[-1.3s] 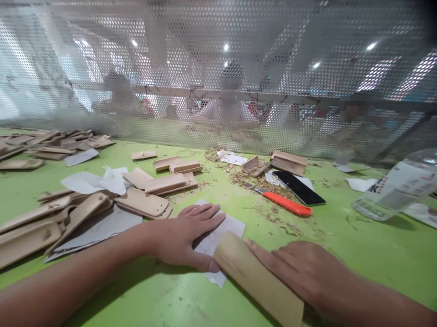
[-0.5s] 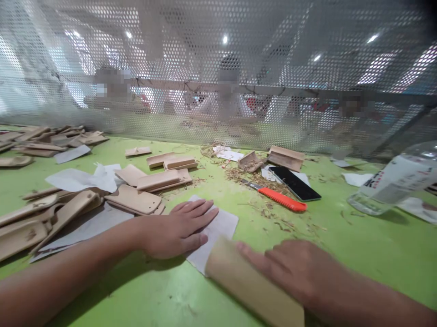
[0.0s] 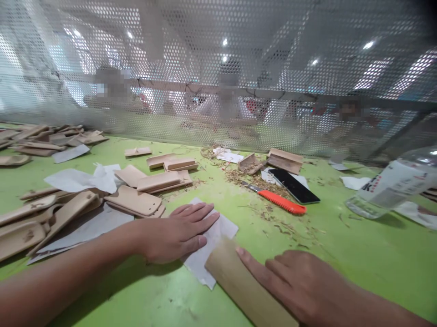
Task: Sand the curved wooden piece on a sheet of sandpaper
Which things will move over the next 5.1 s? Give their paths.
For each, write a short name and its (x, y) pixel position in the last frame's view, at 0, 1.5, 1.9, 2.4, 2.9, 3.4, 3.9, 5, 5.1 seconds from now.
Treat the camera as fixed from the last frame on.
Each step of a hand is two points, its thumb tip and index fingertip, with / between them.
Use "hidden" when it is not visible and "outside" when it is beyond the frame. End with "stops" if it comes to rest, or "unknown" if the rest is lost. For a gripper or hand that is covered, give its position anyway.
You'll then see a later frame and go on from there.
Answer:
curved wooden piece: (249, 287) (276, 234) (273, 241) (274, 229) (259, 241) (257, 277) (254, 278) (280, 214) (282, 216)
left hand: (210, 240)/(219, 214) (236, 244)/(231, 245) (245, 258)/(244, 256) (228, 279)/(228, 215) (225, 284)/(225, 218) (220, 284)/(225, 217) (220, 282)/(226, 218) (224, 284)/(226, 215) (224, 283)/(226, 215)
right hand: (279, 281)/(243, 256) (273, 236)/(295, 280) (265, 243)/(274, 275) (266, 232)/(258, 235) (264, 256)/(237, 228) (269, 275)/(235, 238) (264, 270)/(233, 238) (285, 218)/(329, 262) (287, 218)/(334, 264)

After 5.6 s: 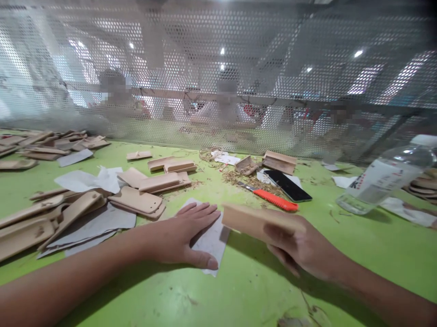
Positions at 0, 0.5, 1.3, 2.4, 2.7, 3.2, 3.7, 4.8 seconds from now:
curved wooden piece: (262, 223) (245, 234) (255, 246) (254, 292) (253, 275) (265, 207) (255, 252) (271, 218)
left hand: (220, 273)/(222, 215) (218, 274)/(221, 214) (219, 275)/(221, 214) (214, 274)/(224, 218) (213, 287)/(224, 219) (218, 272)/(223, 217) stops
right hand: (259, 232)/(260, 244) (258, 249)/(233, 232) (269, 244)/(245, 233) (261, 281)/(247, 273) (264, 266)/(240, 245) (268, 208)/(282, 229) (259, 266)/(232, 237) (273, 219)/(300, 259)

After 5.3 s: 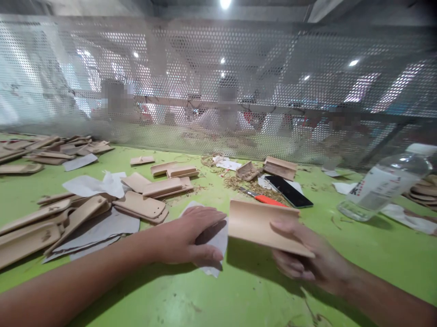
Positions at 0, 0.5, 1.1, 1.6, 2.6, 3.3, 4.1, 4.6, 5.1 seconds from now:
curved wooden piece: (266, 226) (268, 242) (282, 265) (256, 240) (259, 227) (259, 258) (256, 247) (248, 246) (249, 249)
left hand: (227, 259)/(231, 224) (238, 247)/(227, 245) (248, 268)/(230, 261) (221, 222)/(212, 234) (217, 231)/(226, 212) (220, 277)/(230, 228) (222, 276)/(228, 227) (220, 275)/(220, 213) (219, 274)/(218, 208)
right hand: (268, 227)/(290, 264) (258, 252)/(256, 258) (249, 269)/(239, 247) (254, 246)/(243, 230) (257, 235)/(278, 269) (253, 260)/(237, 236) (255, 257)/(238, 228) (247, 258)/(229, 227) (247, 246)/(231, 219)

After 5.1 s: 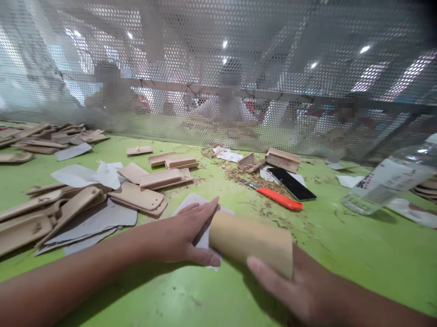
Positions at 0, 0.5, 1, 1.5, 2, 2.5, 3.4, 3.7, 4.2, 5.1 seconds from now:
curved wooden piece: (251, 242) (261, 256) (264, 232) (266, 213) (251, 238) (264, 251) (260, 232) (255, 225) (257, 225) (245, 235)
left hand: (219, 265)/(218, 199) (220, 267)/(217, 201) (220, 267)/(219, 205) (222, 269)/(222, 203) (227, 226)/(207, 239) (210, 218)/(227, 225) (219, 209)/(216, 216) (223, 255)/(216, 204) (220, 258)/(215, 205) (220, 258)/(217, 205)
right hand: (249, 239)/(232, 211) (256, 256)/(237, 222) unknown

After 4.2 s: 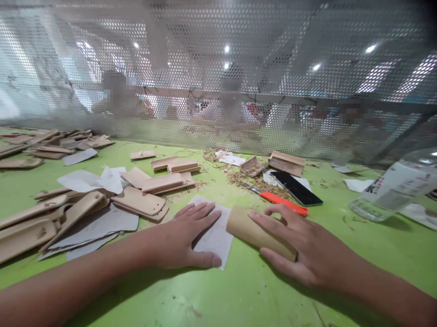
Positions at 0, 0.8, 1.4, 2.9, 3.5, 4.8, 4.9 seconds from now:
curved wooden piece: (261, 233) (248, 243) (246, 238) (250, 232) (255, 215) (258, 216) (259, 212)
right hand: (265, 248)/(249, 214) (262, 263)/(232, 220) (230, 252)/(228, 219) (235, 247)/(230, 209) (242, 219)/(242, 195) (240, 220)/(252, 197) (241, 210)/(251, 194)

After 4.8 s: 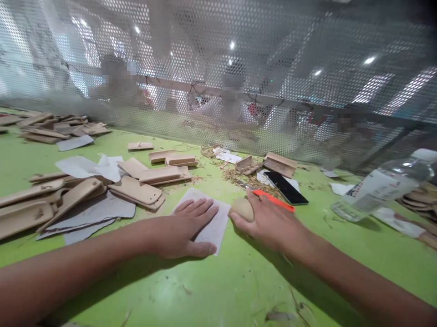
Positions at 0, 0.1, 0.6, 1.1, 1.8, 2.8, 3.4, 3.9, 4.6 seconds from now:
curved wooden piece: (249, 212) (250, 208) (260, 254) (256, 252) (236, 221) (239, 211) (242, 217) (247, 198) (240, 225)
left hand: (216, 253)/(217, 209) (216, 253)/(217, 208) (215, 254)/(218, 213) (211, 251)/(216, 211) (214, 252)/(214, 208) (213, 252)/(214, 208) (213, 252)/(214, 207) (214, 255)/(214, 207) (215, 197)/(210, 204)
right hand: (231, 214)/(245, 194) (233, 205)/(244, 191) (253, 274)/(225, 247) (252, 223)/(211, 253) (221, 228)/(226, 207) (233, 209)/(232, 191) (230, 223)/(229, 199) (238, 200)/(239, 183) (245, 202)/(227, 250)

